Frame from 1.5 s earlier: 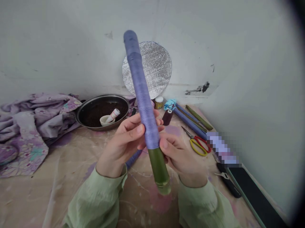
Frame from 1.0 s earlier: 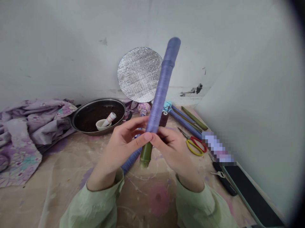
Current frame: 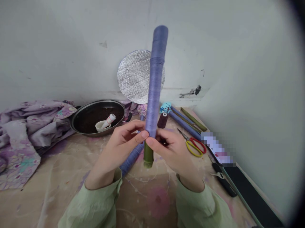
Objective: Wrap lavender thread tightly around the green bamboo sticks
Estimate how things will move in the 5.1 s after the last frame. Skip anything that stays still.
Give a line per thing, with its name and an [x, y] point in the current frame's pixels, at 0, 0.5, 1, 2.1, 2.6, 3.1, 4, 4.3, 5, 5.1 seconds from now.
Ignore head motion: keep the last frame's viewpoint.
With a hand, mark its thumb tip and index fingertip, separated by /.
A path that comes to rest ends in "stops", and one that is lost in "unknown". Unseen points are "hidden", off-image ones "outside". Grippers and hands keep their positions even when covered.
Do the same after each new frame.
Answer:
green bamboo stick partly wrapped in lavender thread: [154, 98] [156, 99] [127, 128] [152, 141] [140, 116] [130, 117] [134, 119] [134, 124] [134, 127] [134, 129]
left hand: [154, 133]/[155, 129] [149, 128]/[155, 125] [131, 114]/[133, 110] [150, 139]/[147, 130] [149, 130]/[148, 121] [137, 123]/[140, 122] [142, 122]/[141, 120] [141, 122]/[141, 122] [137, 124]/[142, 114] [137, 124]/[142, 113]
right hand: [144, 139]/[149, 148] [145, 138]/[151, 148] [123, 153]/[137, 159] [147, 155]/[155, 163] [140, 149]/[149, 156] [139, 147]/[142, 151] [146, 141]/[149, 145] [145, 143]/[148, 147] [143, 147]/[149, 151] [142, 148]/[149, 152]

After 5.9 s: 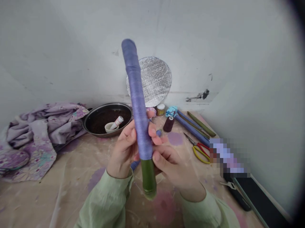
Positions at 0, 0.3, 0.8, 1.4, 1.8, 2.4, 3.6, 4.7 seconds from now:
green bamboo stick partly wrapped in lavender thread: [141, 119] [150, 122] [143, 116] [143, 117] [142, 119] [143, 125] [151, 119] [149, 128]
left hand: [140, 125]/[150, 115] [154, 128]/[156, 116] [151, 128]/[151, 122] [153, 131]/[153, 122] [151, 129]/[150, 123] [148, 130]/[151, 119] [158, 134]/[155, 118] [154, 134]/[156, 123]
right hand: [151, 154]/[139, 173] [148, 145]/[149, 160] [150, 151]/[146, 154] [154, 146]/[154, 153] [154, 143]/[155, 150] [151, 147]/[154, 153] [150, 141]/[149, 148] [154, 148]/[158, 154]

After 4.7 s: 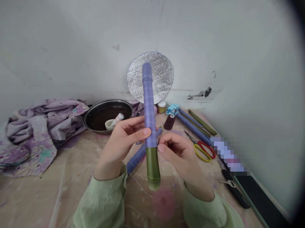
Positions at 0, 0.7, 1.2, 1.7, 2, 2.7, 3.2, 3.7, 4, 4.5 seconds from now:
green bamboo stick partly wrapped in lavender thread: [151, 125] [145, 121] [149, 119] [143, 112] [141, 109] [141, 107] [145, 122] [145, 127] [145, 127] [144, 118]
left hand: [155, 131]/[157, 120] [147, 134]/[154, 121] [151, 135]/[161, 121] [155, 127]/[150, 111] [153, 124]/[145, 104] [157, 127]/[144, 119] [155, 128]/[147, 118] [148, 128]/[151, 113] [146, 129]/[151, 111] [143, 131]/[154, 116]
right hand: [155, 146]/[160, 152] [153, 152]/[152, 159] [144, 153]/[154, 157] [145, 150]/[151, 150] [153, 147]/[152, 146] [156, 142]/[159, 149] [152, 146]/[157, 150] [154, 146]/[160, 155] [155, 149]/[159, 156] [153, 160]/[148, 176]

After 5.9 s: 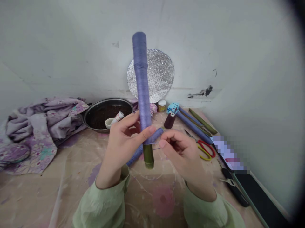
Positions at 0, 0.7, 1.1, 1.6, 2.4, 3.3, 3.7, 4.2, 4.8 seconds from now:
green bamboo stick partly wrapped in lavender thread: [144, 102] [148, 123] [148, 129] [147, 131] [153, 95] [147, 104] [147, 113] [148, 106] [144, 95]
left hand: [158, 126]/[154, 115] [158, 125]/[158, 122] [153, 126]/[155, 113] [152, 132]/[156, 115] [159, 133]/[151, 112] [153, 130]/[146, 112] [152, 128]/[150, 116] [153, 135]/[155, 119] [158, 126]/[156, 117]
right hand: [158, 140]/[161, 147] [156, 144]/[160, 152] [158, 142]/[162, 150] [159, 149]/[157, 168] [148, 143]/[159, 152] [156, 142]/[158, 149] [153, 144]/[160, 150] [159, 157]/[157, 172] [148, 146]/[149, 148]

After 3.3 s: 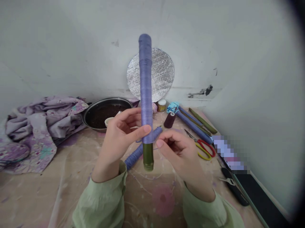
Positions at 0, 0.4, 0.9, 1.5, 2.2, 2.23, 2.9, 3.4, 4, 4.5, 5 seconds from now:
green bamboo stick partly wrapped in lavender thread: [147, 103] [147, 112] [148, 105] [144, 94] [147, 91] [147, 91] [148, 121] [146, 125] [162, 135] [173, 100] [156, 116]
left hand: [153, 129]/[146, 112] [152, 127]/[150, 115] [153, 134]/[155, 118] [158, 125]/[156, 116] [159, 129]/[155, 112] [159, 129]/[155, 112] [155, 128]/[159, 119] [149, 133]/[156, 115] [161, 130]/[178, 120] [170, 139]/[165, 121] [160, 128]/[160, 131]
right hand: [156, 141]/[158, 148] [153, 143]/[159, 150] [159, 156]/[157, 171] [147, 146]/[149, 147] [159, 140]/[162, 148] [159, 140]/[162, 148] [154, 146]/[160, 154] [160, 147]/[157, 160] [165, 143]/[161, 161] [157, 145]/[169, 155] [157, 147]/[162, 155]

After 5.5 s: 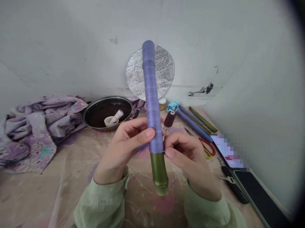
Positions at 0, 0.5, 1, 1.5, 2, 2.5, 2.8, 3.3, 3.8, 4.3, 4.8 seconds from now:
green bamboo stick partly wrapped in lavender thread: [154, 118] [152, 122] [150, 122] [150, 119] [158, 120] [162, 120] [160, 126] [158, 128] [155, 111] [145, 108] [147, 101]
left hand: [159, 129]/[167, 121] [157, 132]/[162, 109] [155, 131]/[162, 107] [151, 127]/[161, 110] [157, 124]/[167, 117] [157, 140]/[160, 103] [158, 141]/[164, 119] [160, 147]/[165, 121] [163, 130]/[156, 101] [150, 124]/[143, 96] [158, 126]/[144, 96]
right hand: [159, 149]/[166, 158] [163, 148]/[169, 157] [161, 148]/[167, 158] [154, 151]/[158, 155] [155, 148]/[145, 162] [161, 141]/[153, 153] [163, 144]/[149, 152] [165, 147]/[151, 159] [152, 143]/[156, 152] [154, 146]/[151, 147] [159, 142]/[162, 148]

